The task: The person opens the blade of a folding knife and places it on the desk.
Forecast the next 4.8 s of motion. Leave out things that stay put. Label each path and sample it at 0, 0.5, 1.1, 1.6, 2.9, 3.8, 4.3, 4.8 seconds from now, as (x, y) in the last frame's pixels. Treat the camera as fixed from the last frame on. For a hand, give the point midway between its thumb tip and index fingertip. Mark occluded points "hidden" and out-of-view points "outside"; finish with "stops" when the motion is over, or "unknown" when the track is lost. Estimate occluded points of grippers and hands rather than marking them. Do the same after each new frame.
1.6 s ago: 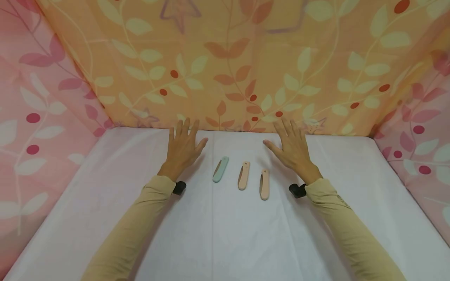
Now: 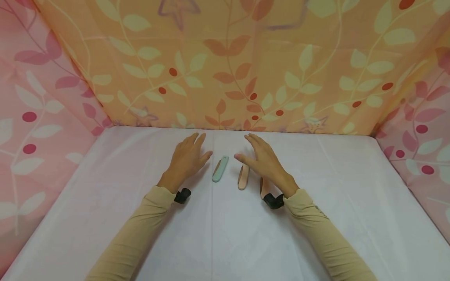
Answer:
mint green folding knife: (221, 169) (221, 169) (221, 169) (221, 169) (221, 168) (224, 163) (224, 158) (224, 157)
left hand: (206, 143) (210, 147) (212, 153) (214, 160) (217, 169) (219, 164) stops
right hand: (240, 146) (233, 152) (226, 162) (223, 168) (224, 169) (226, 160) stops

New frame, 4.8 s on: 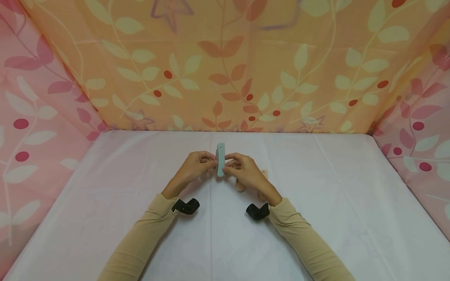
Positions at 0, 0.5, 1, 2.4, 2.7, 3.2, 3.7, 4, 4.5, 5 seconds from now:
mint green folding knife: (221, 159) (223, 159) (224, 157) (223, 158) (224, 158) (225, 157) (226, 155) (227, 155) (230, 156) (231, 157)
left hand: (216, 163) (216, 163) (217, 161) (217, 166) (216, 165) (213, 164) (211, 161) (210, 160) (208, 158) (206, 154)
right hand: (222, 164) (225, 164) (227, 161) (226, 162) (227, 161) (227, 162) (230, 162) (231, 162) (235, 164) (237, 166)

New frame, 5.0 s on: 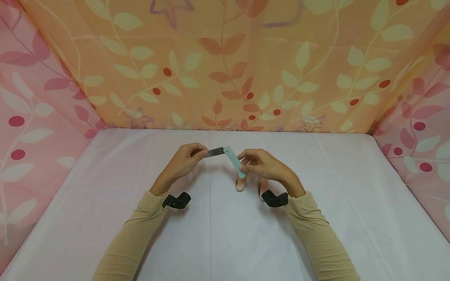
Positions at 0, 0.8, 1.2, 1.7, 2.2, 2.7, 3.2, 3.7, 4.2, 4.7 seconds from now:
mint green folding knife: (231, 156) (230, 152) (228, 152) (223, 157) (218, 163) (216, 167) (210, 163) (215, 161) (208, 165) (205, 167)
left hand: (206, 153) (206, 152) (204, 148) (201, 147) (200, 146) (202, 147) (203, 146) (208, 153) (203, 158) (200, 160)
right hand: (237, 166) (235, 159) (233, 160) (229, 167) (224, 176) (220, 181) (213, 176) (213, 171) (210, 176) (223, 168)

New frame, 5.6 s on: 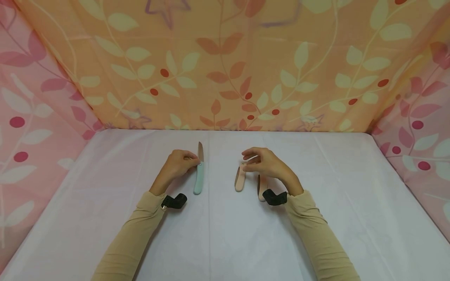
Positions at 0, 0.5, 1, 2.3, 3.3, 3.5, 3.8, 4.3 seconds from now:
mint green folding knife: (200, 169) (197, 172) (199, 157) stops
peach folding knife: (240, 177) (240, 177) (241, 178) (240, 177) (236, 174) (234, 174) (233, 173) (231, 170)
left hand: (197, 161) (195, 161) (199, 160) (219, 171) (226, 180) (226, 180) (226, 179) (224, 178)
right hand: (242, 162) (243, 168) (242, 171) (240, 171) (236, 167) (236, 166) (234, 165) (230, 174)

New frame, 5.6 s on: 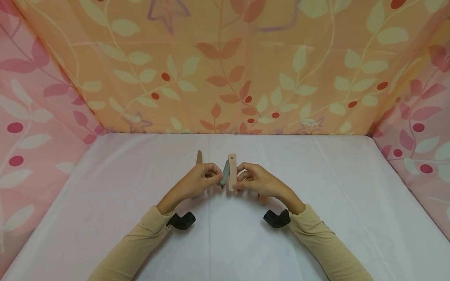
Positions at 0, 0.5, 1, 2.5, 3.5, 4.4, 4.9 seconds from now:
peach folding knife: (231, 173) (231, 172) (228, 168) (233, 161) (232, 166) (231, 165) (229, 163)
left hand: (221, 179) (221, 184) (220, 181) (213, 166) (207, 161) (211, 156) (208, 154)
right hand: (232, 182) (232, 183) (229, 177) (233, 172) (234, 181) (229, 179) (227, 176)

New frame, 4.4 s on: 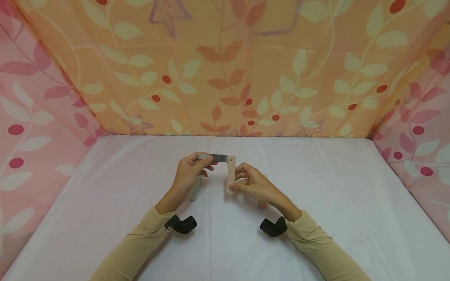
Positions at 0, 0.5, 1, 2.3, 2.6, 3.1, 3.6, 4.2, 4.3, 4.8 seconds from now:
peach folding knife: (231, 167) (229, 165) (226, 168) (217, 181) (216, 183) (216, 182) (216, 180) (218, 176) (220, 174) (220, 172)
left hand: (211, 158) (209, 157) (206, 156) (208, 158) (210, 159) (210, 159) (212, 162) (215, 166) stops
right hand: (230, 181) (228, 178) (226, 185) (222, 198) (219, 201) (218, 200) (219, 197) (220, 194) (220, 192) (222, 190)

